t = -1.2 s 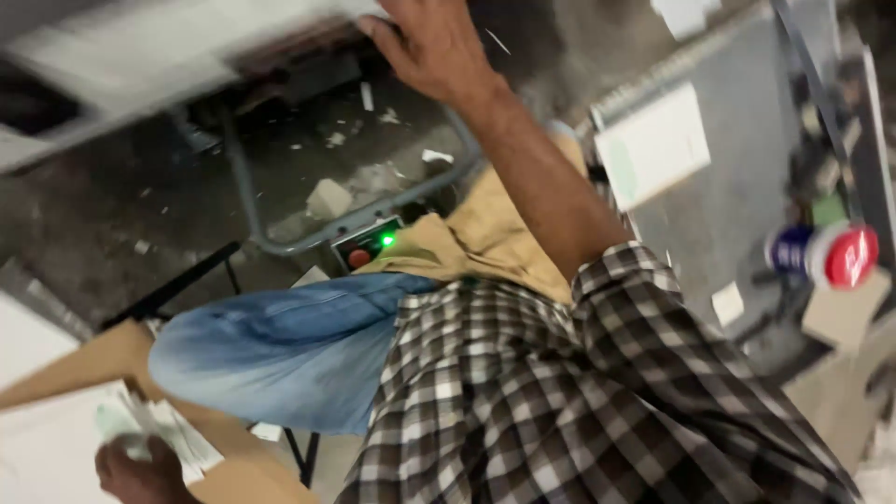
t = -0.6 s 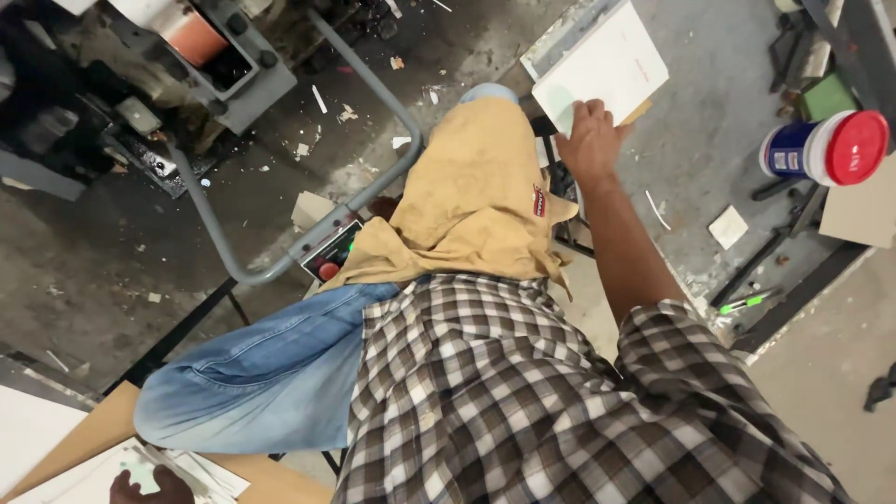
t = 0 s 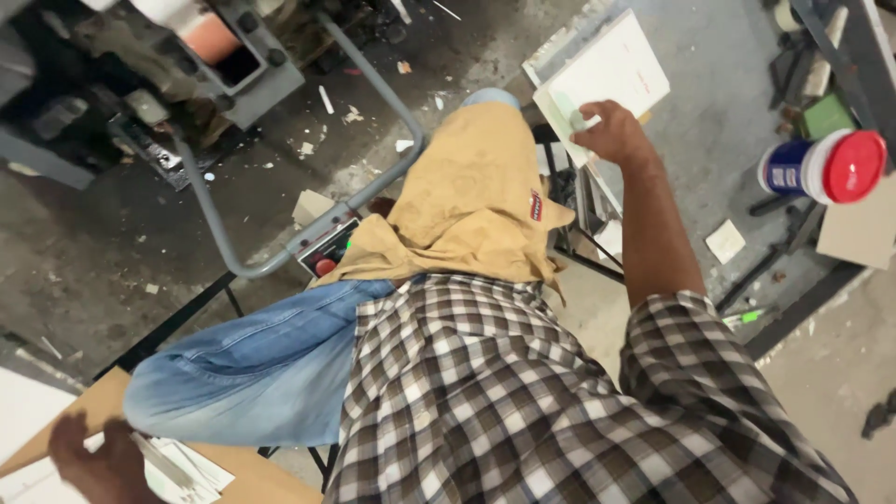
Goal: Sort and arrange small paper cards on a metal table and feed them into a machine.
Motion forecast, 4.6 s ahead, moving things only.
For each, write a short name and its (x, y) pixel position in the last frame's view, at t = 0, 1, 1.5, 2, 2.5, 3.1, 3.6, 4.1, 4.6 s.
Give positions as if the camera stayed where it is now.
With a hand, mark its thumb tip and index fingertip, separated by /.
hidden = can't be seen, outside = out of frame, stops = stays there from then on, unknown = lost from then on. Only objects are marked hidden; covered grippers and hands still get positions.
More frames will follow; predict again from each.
white printed card with green patch: hidden (191, 87) outside outside (62, 477) (120, 500) stops
white printed card with green patch: (605, 77) (611, 26) (273, 64) (214, 61) hidden hidden hidden hidden (238, 80)
white printed card with green patch: hidden (609, 101) (609, 101) (609, 101) (609, 101) (609, 101) (624, 97) (636, 90) (639, 49)
left hand: (112, 423)/(90, 420) (261, 136)/(262, 124) (25, 393)/(36, 391) (140, 458)/(149, 458) (161, 453)/(151, 454) (136, 454)/(109, 460) (107, 442)/(83, 442) (176, 144)/(161, 135) (273, 154)/(272, 146)
right hand: (576, 140)/(583, 114) (609, 73)/(609, 56) (342, 113)/(308, 103) (277, 119)/(251, 88) unknown

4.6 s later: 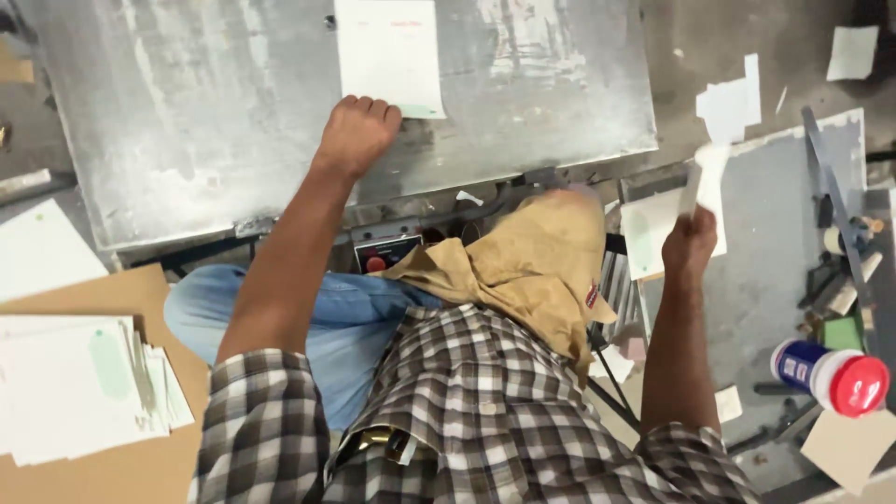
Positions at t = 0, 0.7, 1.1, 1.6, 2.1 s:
white printed card with green patch: (389, 57) outside (32, 381) (9, 351) (27, 358)
white printed card with green patch: (704, 182) (398, 54) (377, 44) hidden hidden
left hand: (381, 128)/(384, 122) (22, 352)/(35, 348) (107, 377)/(112, 379) (99, 373)/(86, 371) (86, 377)/(60, 370)
right hand: (682, 216)/(682, 202) (436, 111)/(413, 95) (400, 108)/(388, 76) (435, 25)/(451, 14) (603, 248)/(650, 225)

